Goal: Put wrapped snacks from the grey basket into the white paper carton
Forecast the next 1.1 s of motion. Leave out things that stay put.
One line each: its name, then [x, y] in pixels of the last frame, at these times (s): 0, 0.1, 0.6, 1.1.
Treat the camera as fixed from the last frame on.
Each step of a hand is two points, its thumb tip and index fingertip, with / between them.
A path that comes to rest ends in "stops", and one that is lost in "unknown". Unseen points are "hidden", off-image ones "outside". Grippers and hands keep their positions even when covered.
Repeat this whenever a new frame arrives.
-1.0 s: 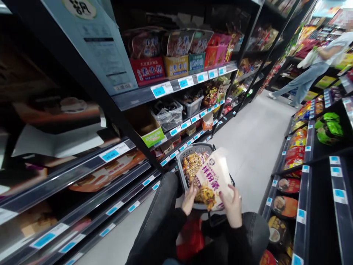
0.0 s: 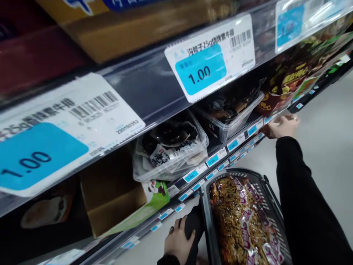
left hand: [190, 230]/[186, 216] [189, 231]/[186, 217] [194, 230]/[189, 217] [197, 231]/[190, 223]

